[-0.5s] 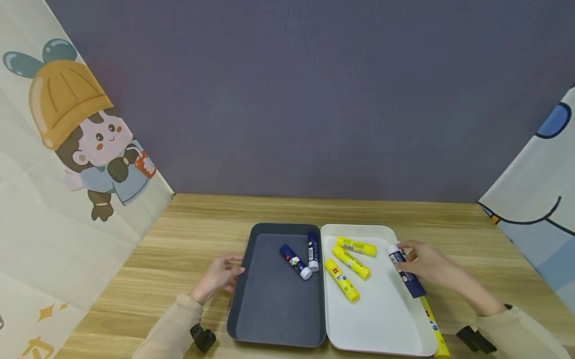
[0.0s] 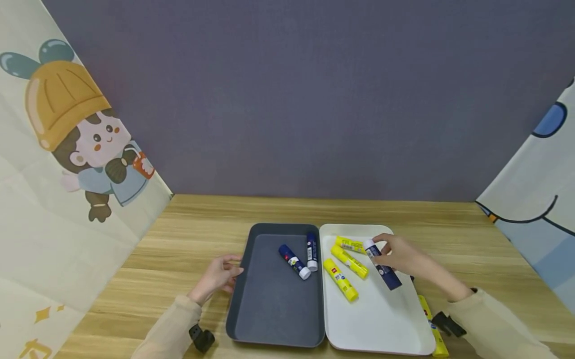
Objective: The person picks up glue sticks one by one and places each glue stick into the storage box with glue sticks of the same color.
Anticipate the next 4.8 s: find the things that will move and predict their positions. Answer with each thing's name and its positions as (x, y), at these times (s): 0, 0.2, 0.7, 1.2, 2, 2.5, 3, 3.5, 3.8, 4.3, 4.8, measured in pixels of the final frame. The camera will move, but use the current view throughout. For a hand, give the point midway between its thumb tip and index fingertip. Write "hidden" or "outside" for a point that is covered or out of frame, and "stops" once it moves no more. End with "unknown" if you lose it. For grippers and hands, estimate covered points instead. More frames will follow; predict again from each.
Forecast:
large blue glue stick with white cap: (383, 264) (374, 263) (348, 261) (327, 265) (304, 267) (294, 275) (289, 283) (288, 285) (288, 286) (288, 287) (256, 328)
right hand: (376, 254) (367, 252) (342, 252) (321, 256) (297, 261) (288, 270) (283, 280) (282, 283) (282, 284) (284, 279) (293, 273)

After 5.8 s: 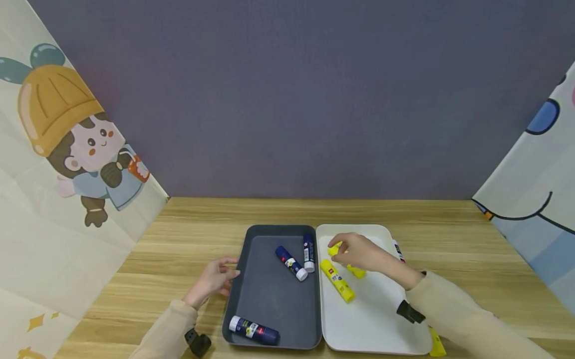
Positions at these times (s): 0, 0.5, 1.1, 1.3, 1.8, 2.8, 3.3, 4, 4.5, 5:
right hand: (334, 256) (362, 248) (390, 249) (397, 248) (406, 253) (406, 252) (406, 254) (407, 255) (411, 252) (411, 245)

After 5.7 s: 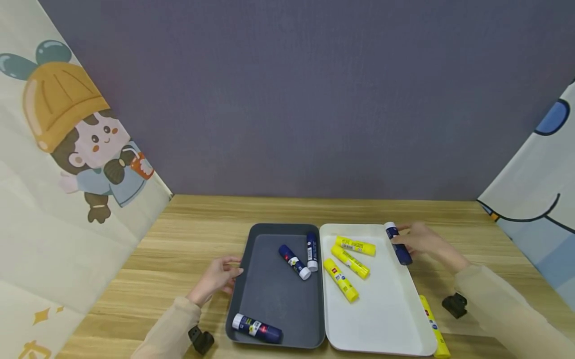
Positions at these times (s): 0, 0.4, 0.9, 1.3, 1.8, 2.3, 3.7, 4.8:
large blue glue stick with white cap: (398, 243) (385, 241) (369, 240) (355, 240) (338, 244) (320, 249) (310, 266) (311, 271)
right hand: (400, 238) (386, 236) (368, 234) (353, 234) (335, 237) (318, 244) (298, 268) (297, 275)

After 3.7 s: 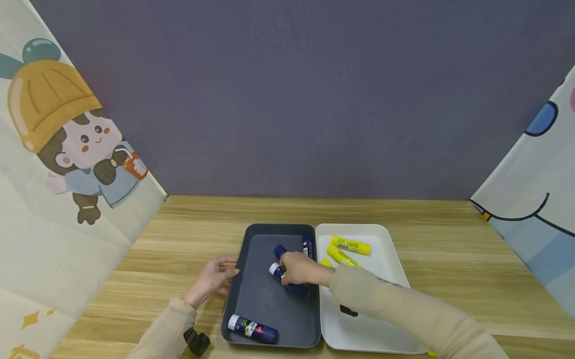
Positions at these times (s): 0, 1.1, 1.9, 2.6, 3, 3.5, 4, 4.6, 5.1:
large blue glue stick with white cap: (287, 281) (286, 287) (276, 307) stops
right hand: (284, 278) (282, 285) (301, 275) (342, 265) (371, 265) (405, 268) (421, 275) (424, 288) (423, 297)

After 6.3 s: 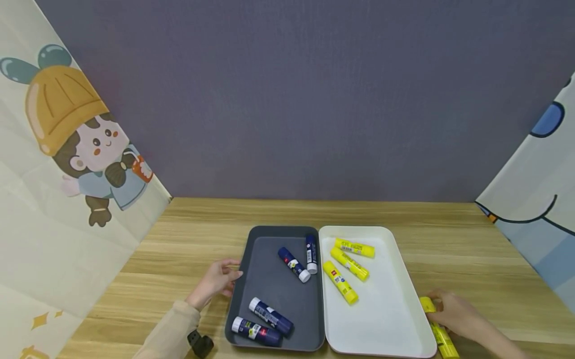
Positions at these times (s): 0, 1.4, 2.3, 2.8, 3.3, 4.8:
large yellow glue stick: (439, 329) (437, 293) (397, 276) (388, 279) (386, 280) hidden
right hand: (432, 310) (434, 277) (395, 270) (386, 274) (383, 276) unknown

